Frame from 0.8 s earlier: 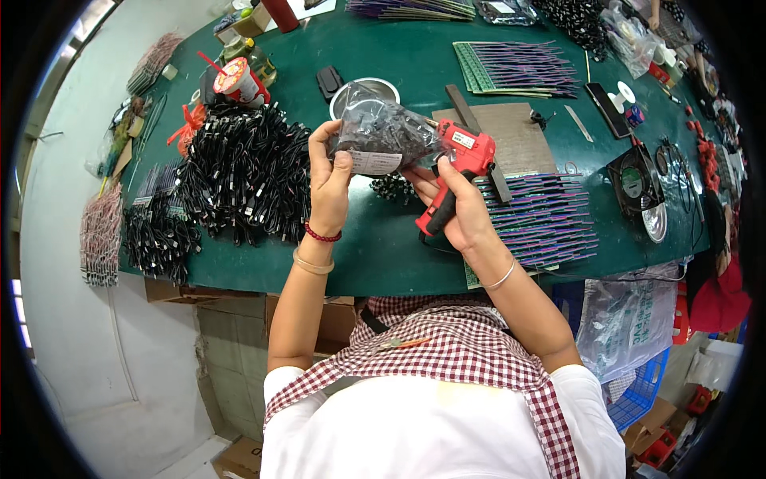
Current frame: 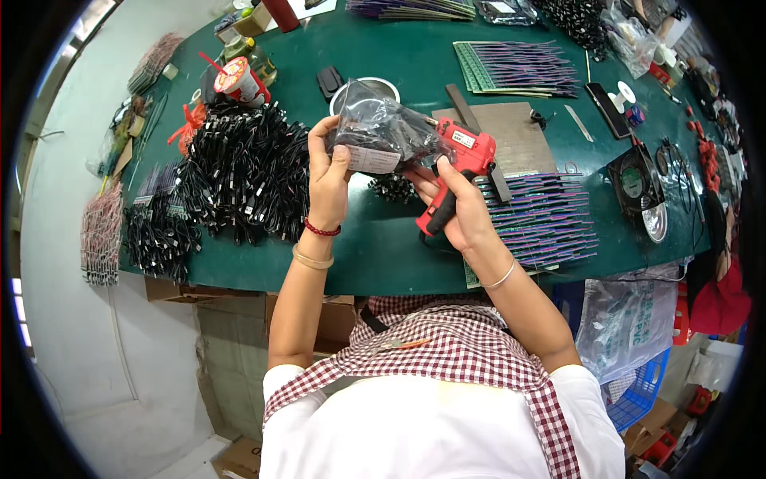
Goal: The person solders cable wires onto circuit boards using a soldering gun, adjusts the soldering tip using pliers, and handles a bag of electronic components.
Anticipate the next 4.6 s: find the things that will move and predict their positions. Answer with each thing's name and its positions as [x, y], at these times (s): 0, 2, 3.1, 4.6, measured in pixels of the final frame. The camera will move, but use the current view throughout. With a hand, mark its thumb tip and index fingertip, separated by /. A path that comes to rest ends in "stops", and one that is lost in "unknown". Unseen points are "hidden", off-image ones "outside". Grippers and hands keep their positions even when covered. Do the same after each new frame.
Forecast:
red soldering gun: [464, 152] [616, 220] [621, 213] [627, 238]
clear plastic bag of components: [383, 132] [383, 76] stops
left hand: [345, 146]/[338, 121] [353, 61]/[354, 71] [455, 216]/[461, 177] [415, 204]/[417, 198]
right hand: [444, 158]/[425, 150] [611, 225]/[595, 210] [624, 224]/[605, 210] [615, 249]/[603, 227]

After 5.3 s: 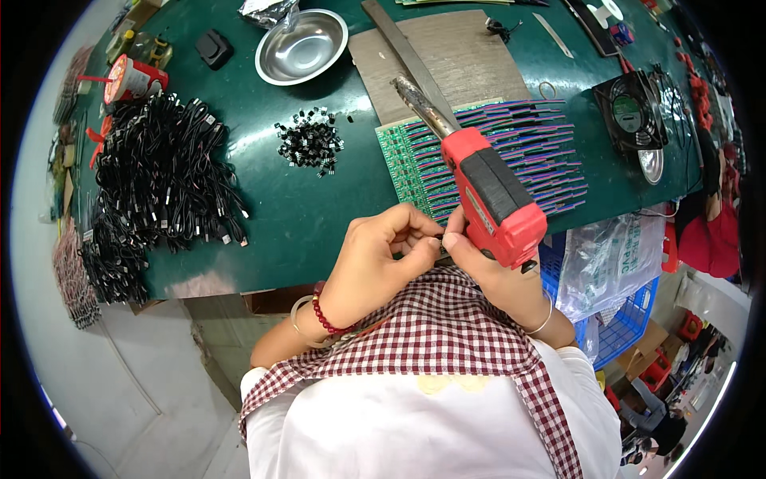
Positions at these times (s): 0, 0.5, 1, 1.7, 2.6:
red soldering gun: [488, 192] [555, 195] [528, 204] [511, 213] [531, 209]
small black electronic component: [439, 236] [379, 152] [384, 143] stops
left hand: [435, 242]/[433, 234] [373, 147]/[370, 156] [377, 141]/[373, 148] stops
right hand: [448, 241]/[459, 195] [524, 221]/[518, 198] [505, 239]/[506, 212] [483, 248]/[490, 234] [504, 239]/[507, 213]

